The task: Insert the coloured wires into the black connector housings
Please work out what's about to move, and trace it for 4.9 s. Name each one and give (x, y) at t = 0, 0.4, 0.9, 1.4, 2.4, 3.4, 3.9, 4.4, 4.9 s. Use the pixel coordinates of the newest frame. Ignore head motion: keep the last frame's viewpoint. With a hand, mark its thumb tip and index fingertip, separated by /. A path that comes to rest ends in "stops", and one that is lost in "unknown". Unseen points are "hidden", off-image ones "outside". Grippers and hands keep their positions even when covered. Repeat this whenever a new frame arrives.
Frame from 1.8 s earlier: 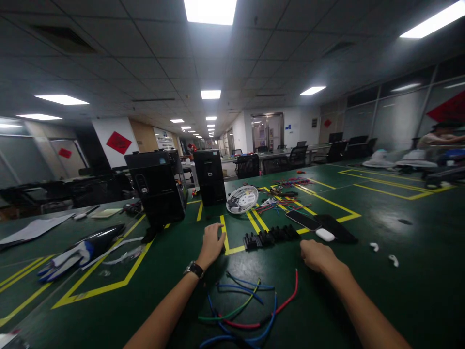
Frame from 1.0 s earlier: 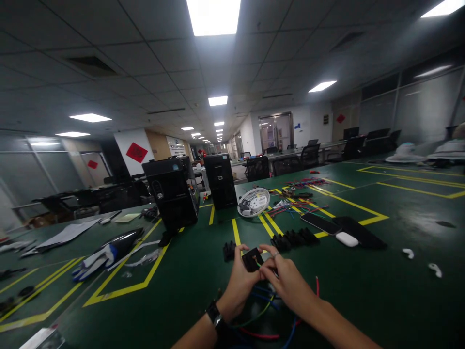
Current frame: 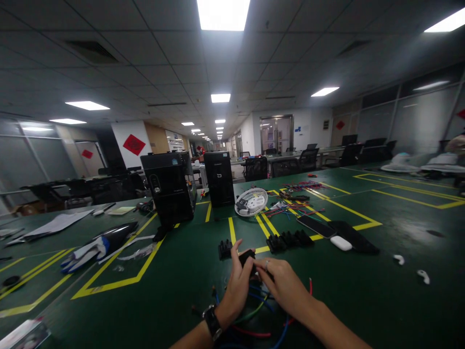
black connector housing: (247, 259) (243, 258) (242, 258) (230, 224) hidden (236, 243) hidden hidden hidden
black connector housing: (275, 243) (275, 243) (275, 243) (275, 243) (278, 244) (263, 236) (248, 232) (249, 244) (246, 245)
green wire with yellow end: (254, 272) (253, 274) (252, 266) (248, 266) (272, 286) hidden hidden hidden hidden
blue wire: (282, 335) (282, 335) (282, 335) (282, 335) hidden (262, 261) (277, 304) (264, 250) (259, 250)
left hand: (250, 258)/(241, 241) (248, 253)/(240, 239) (238, 245)/(245, 244) (224, 213)/(225, 211) (274, 243)/(274, 234) (263, 246)/(260, 234) (248, 236)/(246, 226) (246, 240)/(247, 236) (243, 243)/(242, 235)
right hand: (259, 269)/(247, 266) (257, 274)/(256, 276) (258, 266)/(255, 279) (256, 272)/(252, 280) (238, 337)/(240, 322) (266, 265)/(263, 267) (277, 245)/(273, 246) (267, 254)/(264, 251) (266, 257)/(262, 252)

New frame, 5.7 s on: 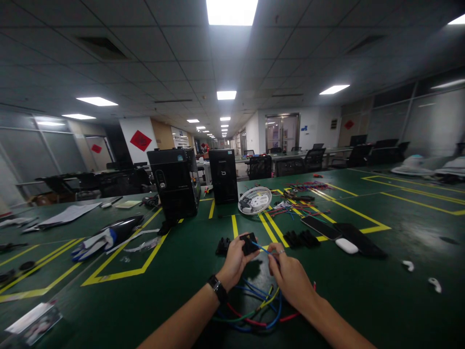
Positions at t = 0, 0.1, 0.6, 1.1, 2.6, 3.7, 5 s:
black connector housing: (249, 243) (250, 244) (250, 244) (244, 238) (254, 224) (260, 245) (260, 245)
black connector housing: (292, 238) (292, 238) (292, 238) (292, 238) (292, 238) (292, 238) (225, 242)
green wire with yellow end: (246, 316) (246, 316) (246, 316) (246, 316) (246, 316) hidden (256, 256)
blue wire: (264, 249) (263, 250) (263, 250) (257, 259) hidden hidden hidden
left hand: (248, 241)/(250, 235) (248, 241)/(251, 236) (248, 240)/(251, 236) (248, 235)/(247, 230) (249, 209)/(255, 212) (290, 238)/(282, 227) (236, 253)/(226, 233)
right hand: (270, 255)/(266, 252) (271, 256)/(266, 253) (271, 256)/(266, 252) (264, 265)/(258, 259) (249, 294)/(248, 294) (247, 316)/(248, 313) (263, 262)/(255, 256)

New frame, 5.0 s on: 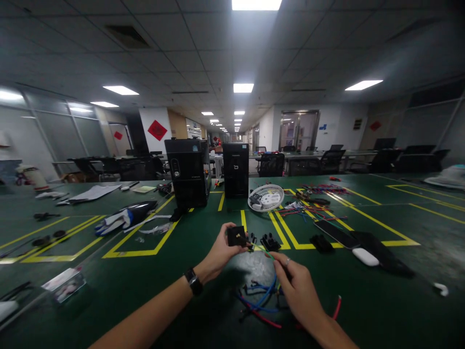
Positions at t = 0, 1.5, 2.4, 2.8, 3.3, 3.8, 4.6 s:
black connector housing: (236, 237) (239, 244) (238, 244) (235, 243) (259, 216) (267, 198) (287, 241)
green wire with yellow end: (269, 255) (261, 260) (249, 276) (266, 268) (324, 238) (335, 229) (272, 309)
left hand: (246, 248)/(237, 227) (240, 242)/(239, 232) (244, 240)/(242, 233) (237, 230)/(242, 234) (259, 202)/(262, 200) (258, 182)/(261, 178) (286, 227)/(291, 225)
right hand: (275, 262)/(266, 254) (269, 273)/(257, 257) (260, 290)/(246, 285) (266, 273)/(259, 284) (301, 249)/(291, 239) (306, 237)/(296, 237) (264, 314)/(263, 304)

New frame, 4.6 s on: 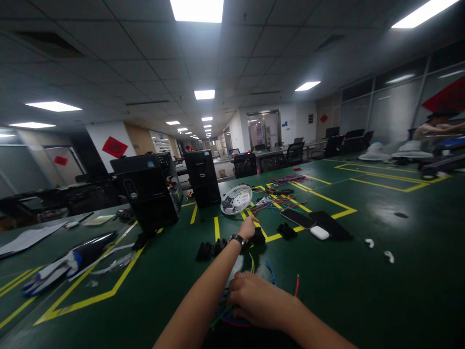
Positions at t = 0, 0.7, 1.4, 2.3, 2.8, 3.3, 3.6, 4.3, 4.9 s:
black connector housing: (286, 232) (286, 232) (286, 232) (286, 232) (288, 229) (236, 241) (212, 275) (192, 285) (192, 284)
green wire with yellow end: (222, 314) (209, 282) (199, 254) (132, 346) stops
green wire with yellow end: (252, 262) hidden hidden (263, 267) (266, 276) (276, 250) (242, 239) (181, 290) (163, 306)
blue wire: hidden hidden (203, 263) outside stops
left hand: (254, 223)/(259, 221) (242, 264)/(249, 257) (187, 262)/(195, 265) (203, 280)/(212, 269) (298, 238)/(285, 226) (246, 252)/(237, 232) (227, 289)/(215, 263) (207, 293)/(194, 256) (207, 289)/(193, 260)
right hand: (234, 318)/(234, 308) (237, 267)/(231, 269) (228, 290)/(230, 261) (275, 281)/(272, 276) (274, 271)/(274, 274) (281, 242)/(277, 244) (262, 239)/(256, 238) (229, 289)/(216, 275) (225, 302)/(208, 290)

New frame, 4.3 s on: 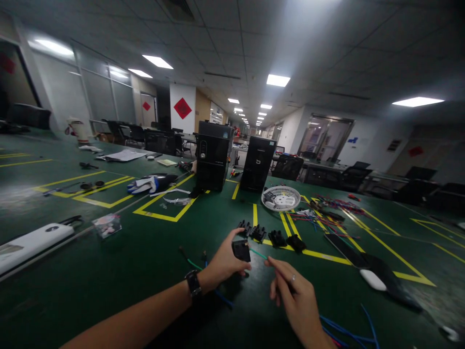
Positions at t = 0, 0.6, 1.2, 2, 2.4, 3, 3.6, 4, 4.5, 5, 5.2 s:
black connector housing: (259, 234) (259, 234) (259, 234) (259, 234) (259, 234) (259, 234) (259, 234) (270, 238) hidden hidden hidden
black connector housing: (277, 238) (277, 238) (277, 238) (277, 238) (277, 238) (277, 238) (277, 238) (277, 238) (280, 254) (279, 239) hidden
black connector housing: (241, 251) (241, 251) (242, 254) (240, 248) (237, 249) (249, 245) hidden hidden hidden hidden hidden
black connector housing: (245, 228) (245, 228) (245, 228) (245, 228) (245, 228) (245, 228) (256, 232) (264, 235) (266, 236) (259, 235) (278, 241)
green wire with yellow end: (260, 255) (254, 259) (253, 262) (255, 271) (253, 268) (219, 289) stops
left hand: (255, 266)/(245, 229) (254, 263)/(244, 232) (255, 267)/(246, 236) (248, 246)/(243, 228) (243, 239)/(247, 232) (245, 224)/(250, 224) (257, 238)/(262, 224) (268, 243)/(269, 230) (265, 240)/(268, 230) (257, 240)/(262, 227) (277, 247)/(280, 232)
right hand: (278, 275)/(268, 258) (271, 283)/(261, 265) (271, 286)/(258, 268) (267, 284)/(256, 267) (265, 278)/(259, 292) (257, 281)/(261, 244) (313, 255)/(299, 233) (303, 257)/(294, 235) (280, 264)/(273, 247) (279, 246)/(277, 232) (300, 257)/(300, 253)

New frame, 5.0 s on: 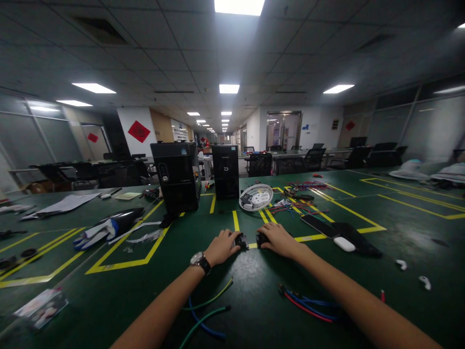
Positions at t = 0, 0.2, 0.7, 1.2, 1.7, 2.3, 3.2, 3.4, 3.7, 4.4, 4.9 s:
black connector housing: hidden hidden (243, 252) (233, 264) (224, 268) (205, 263) (213, 267) stops
black connector housing: (241, 241) (260, 241) hidden hidden hidden hidden hidden hidden hidden hidden hidden
blue wire: (314, 301) (314, 301) (314, 274) (314, 250) outside (243, 293) (269, 308) (270, 307) (272, 305) (274, 304) (276, 307)
left hand: (240, 248)/(242, 233) (260, 248)/(260, 231) (251, 264)/(245, 247) (243, 273)/(230, 254) (228, 264)/(218, 249) (202, 260)/(202, 249) (208, 270)/(210, 251) (209, 273)/(209, 250) (208, 274)/(208, 249) (215, 285)/(209, 254) (216, 290)/(209, 254)
right hand: (262, 245)/(257, 232) (280, 250)/(279, 246) (299, 295)/(298, 299) (311, 251)/(318, 264) (244, 256)/(238, 259) (238, 281)/(231, 267) (223, 294)/(219, 285) (223, 293)/(220, 286) (223, 292)/(222, 283) (224, 292)/(220, 288) (223, 294)/(218, 298)

